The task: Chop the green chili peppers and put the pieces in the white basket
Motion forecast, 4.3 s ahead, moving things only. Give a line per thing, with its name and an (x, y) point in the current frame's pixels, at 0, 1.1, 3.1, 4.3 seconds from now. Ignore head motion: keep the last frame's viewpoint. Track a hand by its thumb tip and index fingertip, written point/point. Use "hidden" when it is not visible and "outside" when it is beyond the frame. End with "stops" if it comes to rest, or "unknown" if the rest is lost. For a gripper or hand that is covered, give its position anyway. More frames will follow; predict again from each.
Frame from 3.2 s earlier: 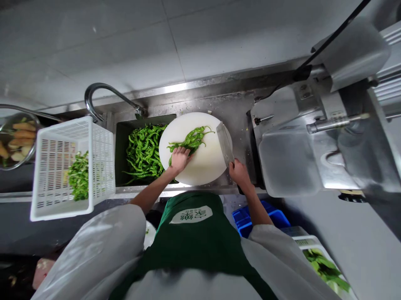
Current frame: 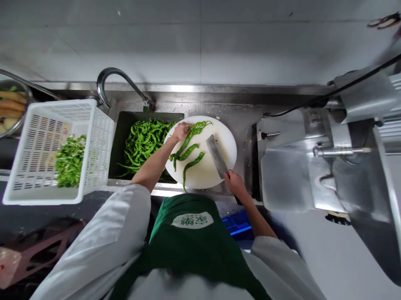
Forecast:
steel cleaver with black handle: (218, 161) (200, 132) (224, 162) hidden
bunch of green chili peppers: (189, 139) (191, 143) (191, 153) (188, 150)
chili pepper stems: hidden (205, 128) (72, 261) hidden
left hand: (189, 131)/(192, 127) (195, 141)/(196, 138) (81, 246)/(77, 249) (200, 152)/(200, 149)
right hand: (226, 173)/(226, 176) (208, 146)/(208, 146) (225, 177)/(230, 178) unknown

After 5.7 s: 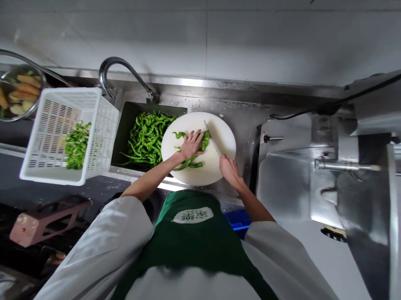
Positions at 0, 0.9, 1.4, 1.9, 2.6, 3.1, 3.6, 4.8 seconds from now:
steel cleaver with black handle: (215, 144) (214, 146) (213, 146) (210, 147) (227, 163) (220, 163) (217, 165) (208, 174)
bunch of green chili peppers: (193, 147) (191, 145) (189, 144) (188, 141) (192, 155) stops
left hand: (204, 153)/(202, 136) (194, 151)/(196, 147) (198, 166)/(199, 163) (206, 147)/(198, 132) (209, 153)/(206, 141) (210, 155)/(207, 142) (209, 156)/(206, 143) (198, 164)/(199, 151)
right hand: (221, 159)/(222, 160) (220, 161)/(221, 161) (220, 161)/(220, 161) (217, 165)/(217, 161) (227, 172)/(225, 178) (221, 172)/(220, 177) (218, 179)/(217, 184) (204, 185)/(207, 193)

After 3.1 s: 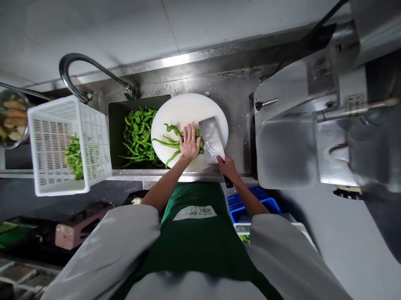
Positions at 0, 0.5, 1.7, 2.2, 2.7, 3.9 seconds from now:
steel cleaver with black handle: (213, 143) (211, 146) (203, 158) (197, 158) (202, 159) (192, 155)
bunch of green chili peppers: (183, 142) (182, 141) (182, 145) (183, 145) (188, 148) (188, 149)
left hand: (200, 137)/(194, 125) (199, 139)/(194, 126) (190, 149)/(189, 136) (193, 149)/(191, 136) (192, 153)/(190, 138) (186, 150)/(185, 136)
right hand: (216, 153)/(216, 158) (214, 160)/(215, 166) (201, 170)/(206, 177) (194, 173)/(198, 178) (199, 174)/(204, 180) (194, 171)/(199, 178)

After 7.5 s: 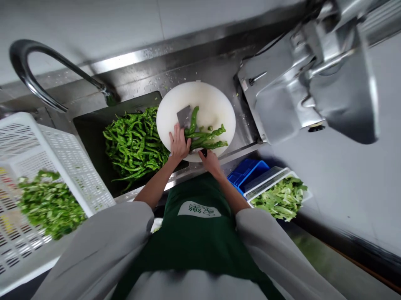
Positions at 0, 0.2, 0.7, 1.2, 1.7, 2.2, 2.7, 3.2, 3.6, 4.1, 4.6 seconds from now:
steel cleaver with black handle: (190, 129) (202, 120) (230, 113) (220, 115) (217, 118) (214, 121) (225, 114) (206, 118) (202, 125) (202, 121) (197, 125)
bunch of green chili peppers: (202, 137) (202, 139) (206, 140) (208, 127) (205, 130) stops
left hand: (190, 139)/(184, 129) (190, 139)/(186, 129) (207, 156)/(201, 133) (213, 131)/(197, 120) (213, 133)/(200, 123) (213, 131)/(198, 123) (208, 130)/(200, 125) (207, 132)/(198, 125) (203, 134)/(196, 127) (200, 135)/(192, 126) (197, 135)/(187, 127)
right hand: (199, 152)/(203, 154) (212, 145)/(216, 144) (238, 131)/(240, 129) (238, 130)/(234, 129) (233, 130)/(232, 131) (230, 134)/(229, 135) (238, 130)/(238, 132) (221, 133)/(221, 134) (218, 137)/(218, 138) (216, 133)/(216, 134) (211, 136)/(212, 136)

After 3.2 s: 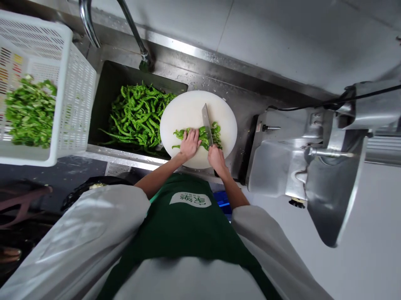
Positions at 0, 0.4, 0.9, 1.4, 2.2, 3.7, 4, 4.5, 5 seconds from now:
steel cleaver with black handle: (208, 129) (201, 132) (202, 129) (196, 130) (186, 130) (173, 136) (180, 129) (177, 123) (226, 129)
left hand: (200, 141)/(198, 130) (196, 140)/(195, 131) (193, 139)/(192, 127) (190, 137)/(187, 126) (181, 139)/(180, 128) (169, 149)/(168, 143) (179, 152)/(175, 142) (180, 137)/(182, 136) (194, 140)/(189, 125)
right hand: (211, 149)/(211, 150) (206, 151)/(207, 153) (207, 146)/(207, 147) (201, 146)/(202, 147) (191, 149)/(192, 151) (183, 151)/(185, 152) (189, 148)/(192, 149) (183, 136)/(185, 137) (230, 147)/(232, 148)

